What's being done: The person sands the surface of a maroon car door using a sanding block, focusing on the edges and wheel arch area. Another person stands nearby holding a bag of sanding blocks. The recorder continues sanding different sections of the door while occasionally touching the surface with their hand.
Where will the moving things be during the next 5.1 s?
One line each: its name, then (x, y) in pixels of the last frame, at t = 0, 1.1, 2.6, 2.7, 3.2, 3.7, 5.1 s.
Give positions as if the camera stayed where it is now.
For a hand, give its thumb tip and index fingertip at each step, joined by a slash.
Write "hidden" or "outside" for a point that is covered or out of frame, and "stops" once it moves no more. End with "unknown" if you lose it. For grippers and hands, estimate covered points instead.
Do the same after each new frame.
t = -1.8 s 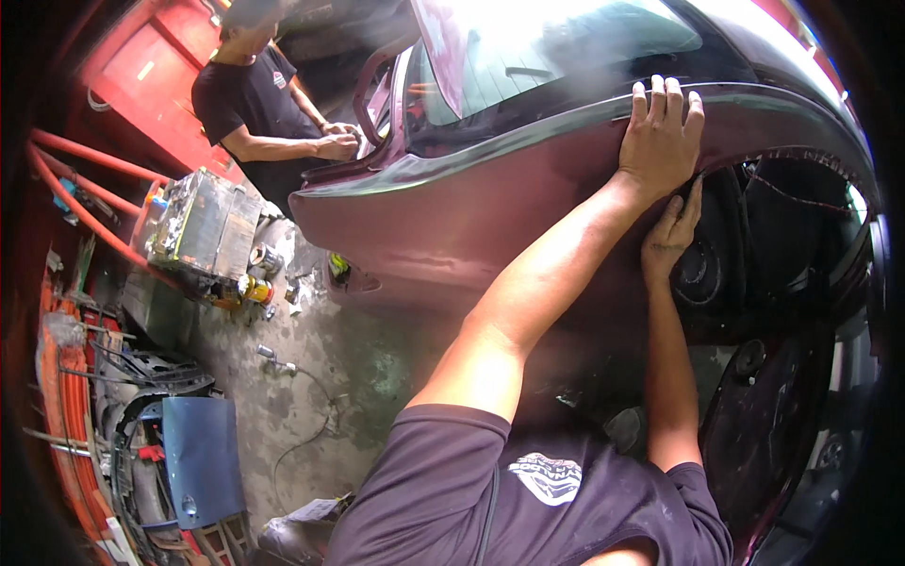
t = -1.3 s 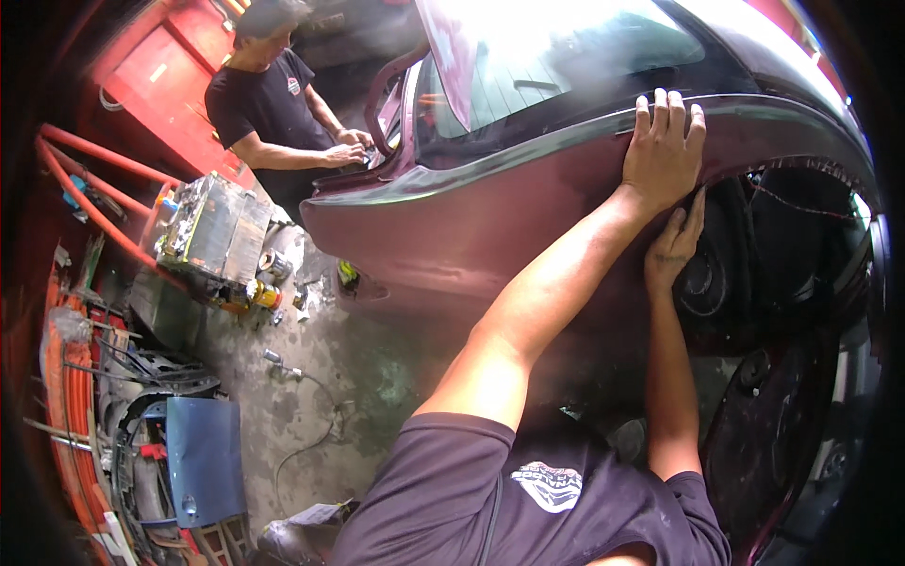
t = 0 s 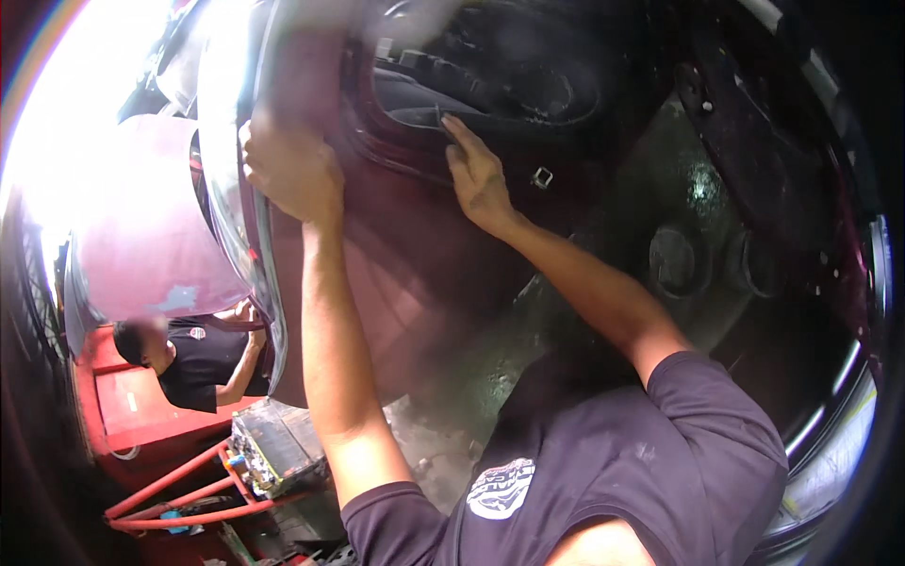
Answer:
left hand: (291, 124)/(260, 113) (281, 140)/(252, 129) (281, 146)/(253, 131) (282, 148)/(254, 133) (282, 146)/(256, 129) (287, 142)/(258, 125) (282, 148)/(253, 132)
right hand: (441, 154)/(436, 123) (317, 121)/(344, 70) outside outside (332, 1)/outside outside outside

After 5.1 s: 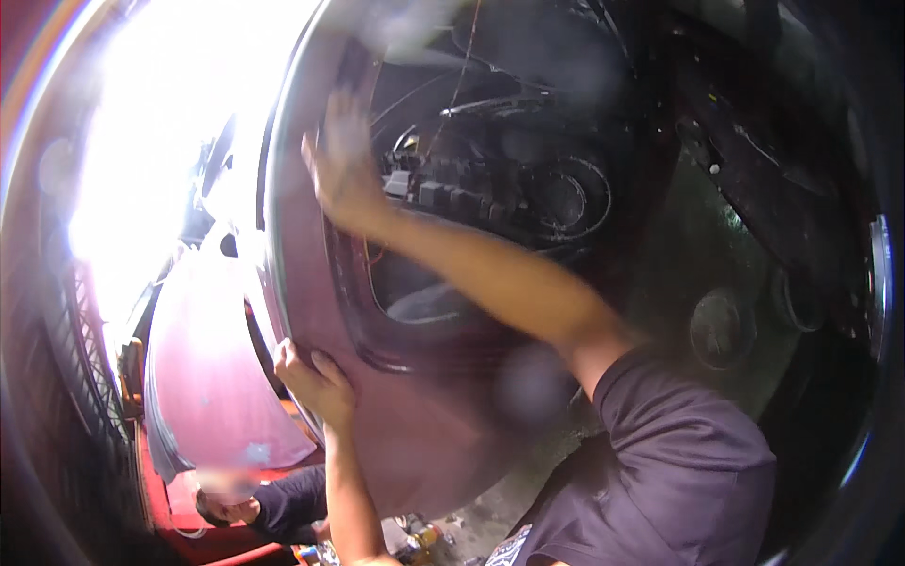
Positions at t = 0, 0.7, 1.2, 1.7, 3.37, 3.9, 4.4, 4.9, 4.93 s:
dark gray sanding block: hidden hidden hidden hidden (449, 447) (468, 451) (455, 470) (437, 443) (452, 439)
left hand: (319, 349)/(292, 336) (317, 352)/(290, 339) (319, 351)/(292, 338) (323, 345)/(295, 332) (361, 439)/(329, 426) (354, 457)/(321, 445) (353, 455)/(318, 441) (336, 450)/(304, 439) (334, 450)/(303, 438)
right hand: (311, 138)/(332, 97) (318, 103)/(353, 59) (314, 264)/(330, 209) (350, 336)/(343, 292) (431, 453)/(428, 417) (479, 457)/(456, 437) (474, 478)/(444, 460) (436, 456)/(426, 433) (445, 452)/(438, 429)

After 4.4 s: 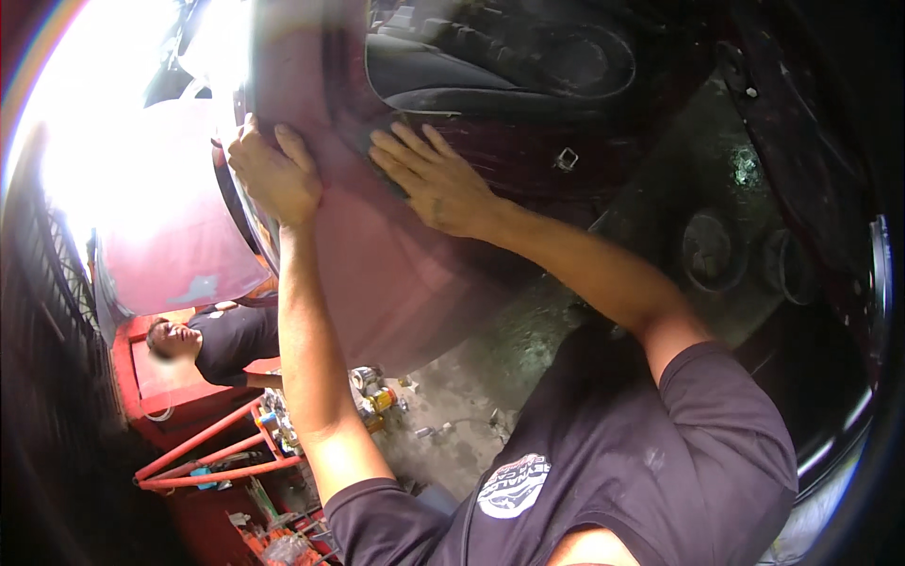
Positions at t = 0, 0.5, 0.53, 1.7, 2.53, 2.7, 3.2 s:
dark gray sanding block: (392, 178) (373, 126) (390, 117) (465, 213) (419, 243) (407, 249) (350, 201)
left hand: (284, 134)/(252, 125) (269, 144)/(240, 135) (267, 145)/(239, 136) (466, 243)/(463, 224) (426, 247)/(438, 229) (410, 238)/(421, 225) (350, 183)/(344, 191)
right hand: (413, 199)/(380, 154) (371, 141)/(364, 114) (381, 132)/(377, 109) (472, 232)/(464, 222) (436, 264)/(423, 249) (430, 257)/(417, 246) (260, 29)/(242, 28)

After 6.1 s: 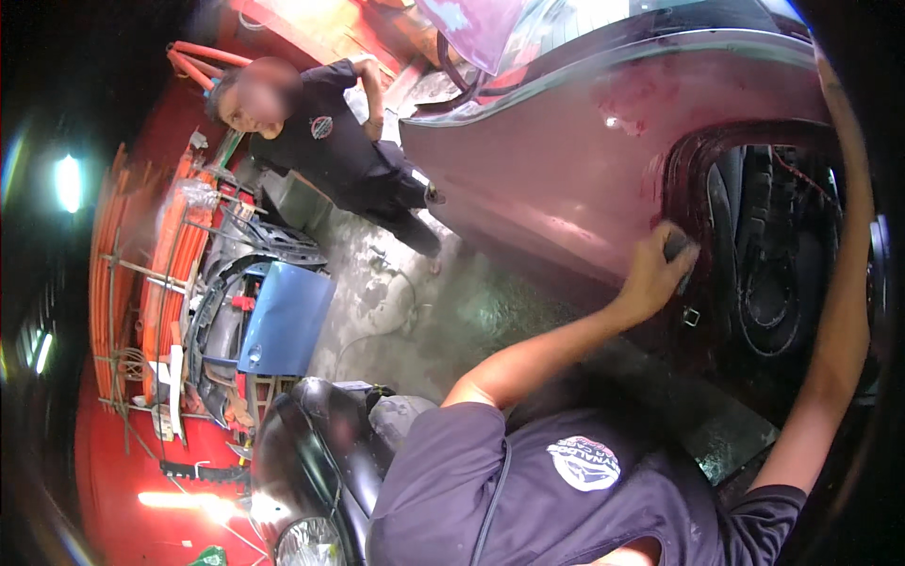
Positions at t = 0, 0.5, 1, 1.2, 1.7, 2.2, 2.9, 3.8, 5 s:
dark gray sanding block: (677, 248) (672, 267) (679, 257) (656, 256) (675, 298) (691, 248) (675, 217) (699, 204) (690, 128)
left hand: (695, 252)/(684, 245) (685, 272)/(678, 266) (684, 251)/(678, 248) (664, 257)/(657, 257) (677, 287)/(673, 289) (638, 188)/(640, 173) (625, 24)/outside (612, 21)/(605, 1) (611, 26)/(614, 11)

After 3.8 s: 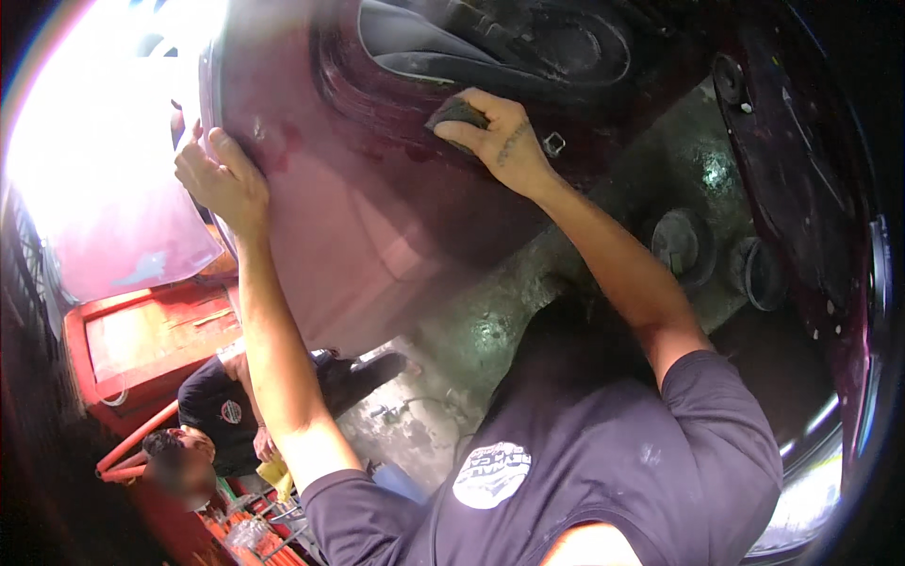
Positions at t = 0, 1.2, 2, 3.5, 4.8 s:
dark gray sanding block: (455, 119) (364, 93) outside (364, 92) hidden
left hand: (219, 131)/(201, 124) (223, 136)/(214, 119) stops
right hand: (438, 130)/(443, 120) (346, 107)/(377, 87) outside (349, 72)/(381, 66) (319, 59)/(339, 4)

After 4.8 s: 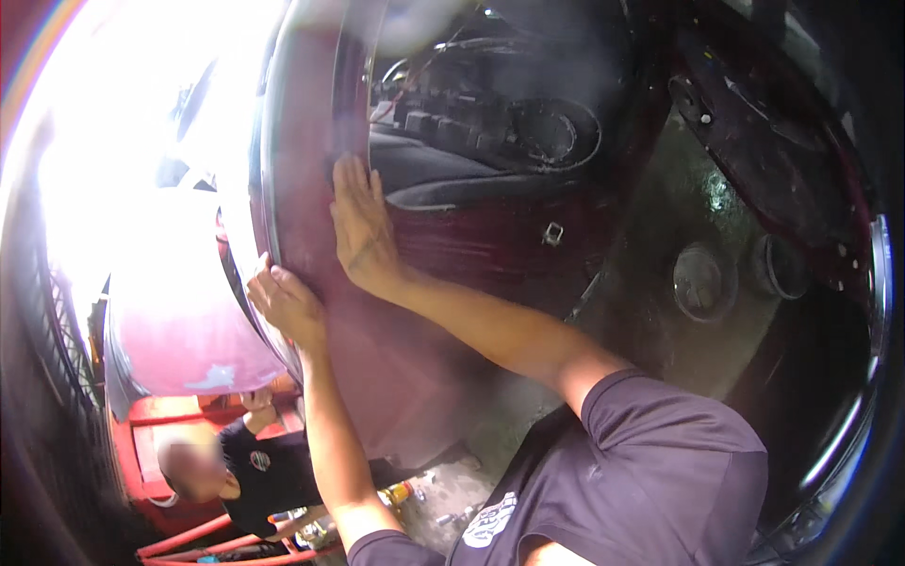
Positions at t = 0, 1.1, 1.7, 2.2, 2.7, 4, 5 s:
right hand: (338, 210)/(342, 164) (344, 97)/(353, 57) outside (381, 238)/(362, 203) (440, 260)/(414, 233) (462, 255)/(446, 237) (527, 251)/(513, 238)

